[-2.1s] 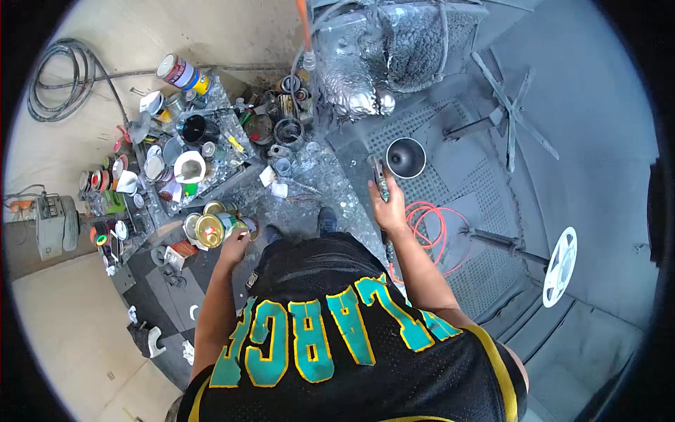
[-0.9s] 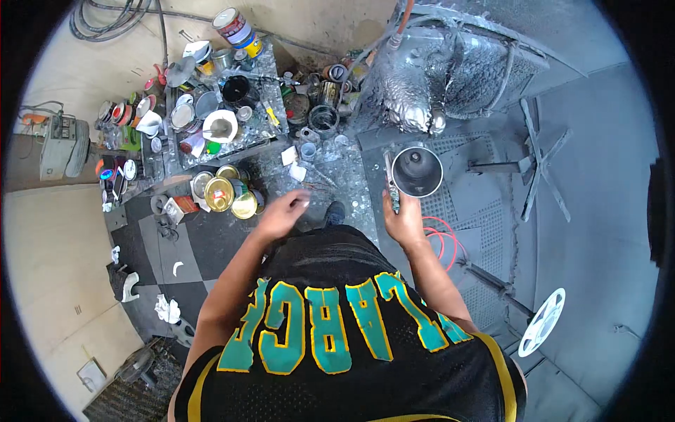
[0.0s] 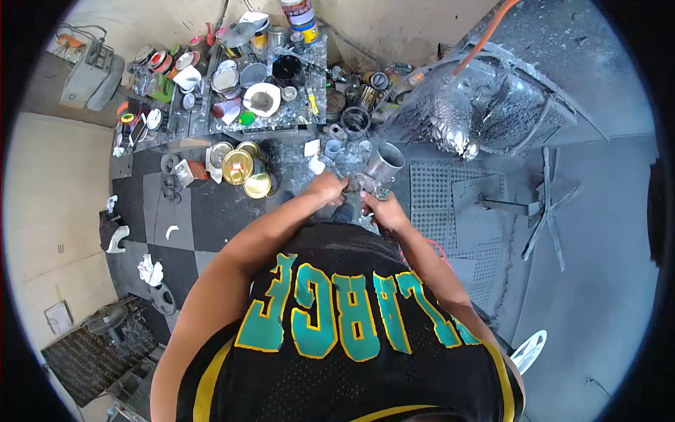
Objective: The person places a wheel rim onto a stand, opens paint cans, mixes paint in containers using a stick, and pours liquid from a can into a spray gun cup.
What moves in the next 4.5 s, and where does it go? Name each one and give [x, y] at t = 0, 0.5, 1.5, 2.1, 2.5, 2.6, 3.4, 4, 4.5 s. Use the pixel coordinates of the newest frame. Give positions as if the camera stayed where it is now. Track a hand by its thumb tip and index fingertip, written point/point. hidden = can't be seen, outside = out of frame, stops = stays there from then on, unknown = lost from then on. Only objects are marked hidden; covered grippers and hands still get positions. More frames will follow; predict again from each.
metal spray gun with cup: [374, 177] [378, 179] [387, 180] [426, 202] [342, 220] [356, 238] [351, 238] [347, 254] [355, 265]
green and white can with gold top: [239, 166] [239, 166] [239, 166] [239, 166] [239, 167] [240, 168] [255, 190] [355, 150] [393, 151]
left hand: [348, 182]/[342, 193] [353, 167]/[356, 170] [350, 173]/[347, 181] [245, 201]/[241, 202] [237, 176]/[238, 170] [235, 173]/[236, 166] [255, 197]/[251, 189] [335, 232]/[330, 237] [355, 243]/[365, 245]
right hand: [362, 194]/[364, 205] [364, 204]/[370, 183] [366, 208]/[371, 187] [396, 215]/[400, 211] [322, 245]/[326, 240] [337, 265]/[343, 258] [343, 263]/[348, 246] [349, 285]/[350, 260] [356, 296]/[355, 265]

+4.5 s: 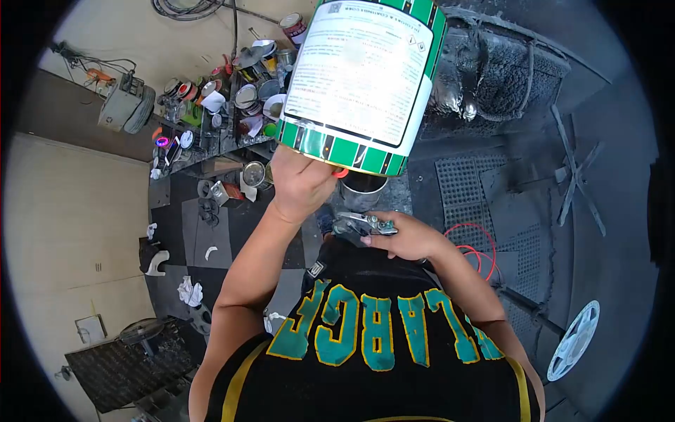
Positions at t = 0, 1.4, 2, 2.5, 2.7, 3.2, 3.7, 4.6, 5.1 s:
metal spray gun with cup: [363, 213] [414, 164] [370, 137] [395, 172] [409, 174] [425, 181] [427, 182] stops
green and white can with gold top: [361, 84] [278, 190] [274, 182] stops
left hand: [339, 157]/[343, 149] [281, 188]/[282, 191] [291, 179]/[292, 179] [376, 183]/[379, 189] [389, 186]/[390, 193] [401, 189]/[402, 196] [404, 192]/[404, 199] stops
right hand: [365, 242]/[366, 219] [399, 182]/[408, 167] [353, 158]/[361, 143] [383, 194]/[386, 186] [399, 195]/[401, 193] [414, 204]/[417, 196] [418, 207]/[420, 200] stops

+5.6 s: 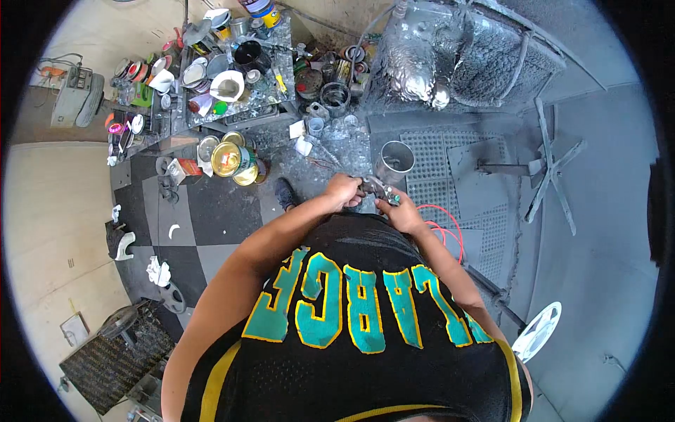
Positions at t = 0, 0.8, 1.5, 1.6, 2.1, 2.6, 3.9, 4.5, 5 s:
metal spray gun with cup: [387, 175] [388, 176] [387, 179] [385, 180] [377, 174] [382, 176] [338, 131] [360, 141] [424, 153]
left hand: [362, 180]/[363, 189] [362, 186]/[364, 190] [362, 191]/[365, 193] [362, 192]/[366, 194] [355, 190]/[355, 191] [357, 194]/[361, 195] [243, 273]/[226, 268] [264, 215]/[260, 208] [299, 209]/[293, 197]
right hand: [377, 203]/[378, 191] [377, 203]/[380, 194] [375, 207]/[378, 194] [375, 207]/[378, 193] [366, 202]/[365, 188] [370, 205]/[369, 195] [342, 122]/[328, 135] [353, 171]/[354, 150] [402, 171]/[408, 155]

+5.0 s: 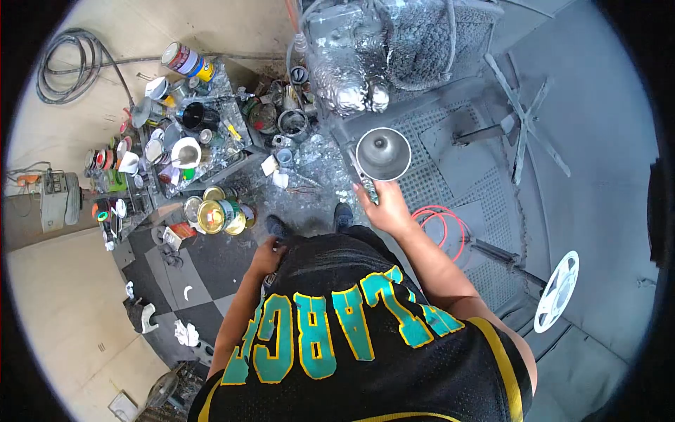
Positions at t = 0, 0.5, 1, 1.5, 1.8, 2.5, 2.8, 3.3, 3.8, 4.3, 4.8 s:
metal spray gun with cup: [374, 166] [381, 164] [374, 169] [380, 162] [364, 161] [288, 213] [295, 231] [306, 239] [291, 224] [273, 243] [270, 250]
green and white can with gold top: [215, 216] [215, 216] [215, 216] [215, 216] [215, 216] [215, 216] [211, 216] [217, 219] [219, 235] [186, 192] [190, 156]
left hand: [284, 248]/[277, 239] [286, 247]/[278, 238] [285, 250]/[277, 241] [285, 249]/[278, 243] [274, 248]/[269, 242] [218, 224]/[217, 222] [211, 218]/[207, 209] [207, 217]/[208, 216] [216, 239]/[210, 236] [203, 242]/[196, 242] [212, 246]/[211, 253]
right hand: [358, 191]/[359, 174] [362, 189]/[363, 176] [360, 194]/[354, 173] [355, 195]/[359, 186] [343, 195]/[348, 172] [284, 244]/[287, 229] [289, 263]/[297, 244] [297, 272]/[308, 252] [293, 252]/[296, 237] [286, 269]/[289, 248] [285, 284]/[286, 250]

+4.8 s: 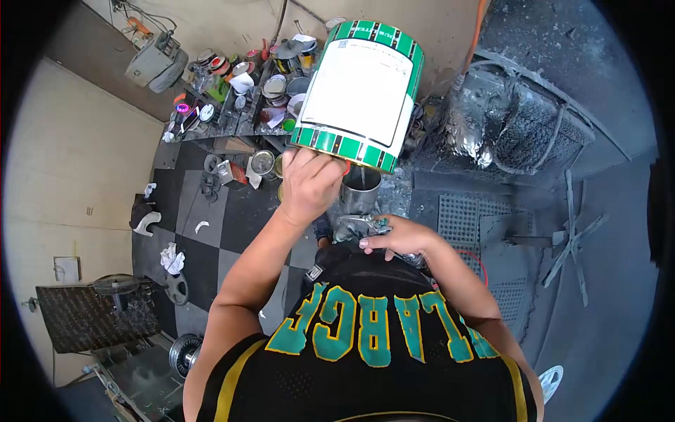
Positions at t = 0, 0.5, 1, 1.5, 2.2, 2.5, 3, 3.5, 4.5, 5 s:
metal spray gun with cup: [361, 211] [363, 208] [381, 216] [444, 221] [501, 207] [532, 199] [542, 212] [513, 212] [466, 210] [464, 202]
green and white can with gold top: [359, 97] [362, 88] [328, 191] [313, 219] [317, 213] [321, 217] [322, 222] [323, 222] [288, 226] [277, 221]
left hand: [342, 165]/[343, 167] [342, 159]/[343, 156] [333, 185]/[332, 186] [312, 216]/[312, 218] [314, 210]/[314, 212] [322, 212]/[321, 217] [322, 217]/[322, 222] [324, 218]/[323, 221] [286, 222]/[286, 222] [281, 215]/[274, 218]
right hand: [361, 243]/[367, 223] [362, 241]/[367, 223] [381, 248]/[378, 243] [426, 241]/[427, 240] [473, 219]/[482, 207] [500, 214]/[507, 201] [513, 217]/[514, 221] [480, 231]/[483, 221] [447, 229]/[458, 213] [447, 224]/[455, 214]

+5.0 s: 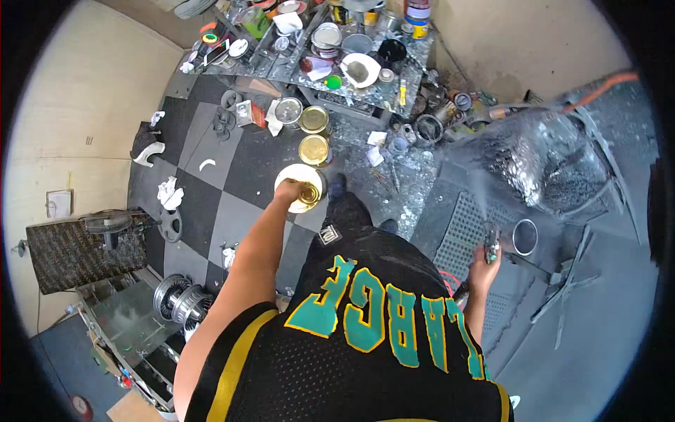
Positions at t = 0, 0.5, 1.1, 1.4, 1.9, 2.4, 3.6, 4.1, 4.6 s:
metal spray gun with cup: [506, 241] [505, 240] [523, 251] [558, 204] [572, 155] [565, 137] [574, 148] stops
green and white can with gold top: [301, 188] [302, 155] [300, 140] [308, 138] stops
translucent plastic mixing cup: [358, 44] [358, 44] [358, 44] [358, 44] [358, 44] [358, 44] [358, 44] [352, 38] [315, 21]
left hand: [306, 184]/[297, 184] [304, 158]/[301, 155] [300, 141]/[301, 141] [305, 139]/[304, 138] [275, 153]/[271, 153] [288, 177]/[285, 173] [340, 61]/[345, 45] [341, 50]/[341, 46] [300, 37]/[300, 34]
right hand: [480, 248]/[489, 240] [476, 238]/[482, 237] [502, 238]/[502, 241] [549, 185]/[546, 190] [591, 148]/[576, 145] [584, 144]/[572, 133] [463, 159]/[481, 159] [395, 198]/[405, 197] [369, 211]/[378, 210]

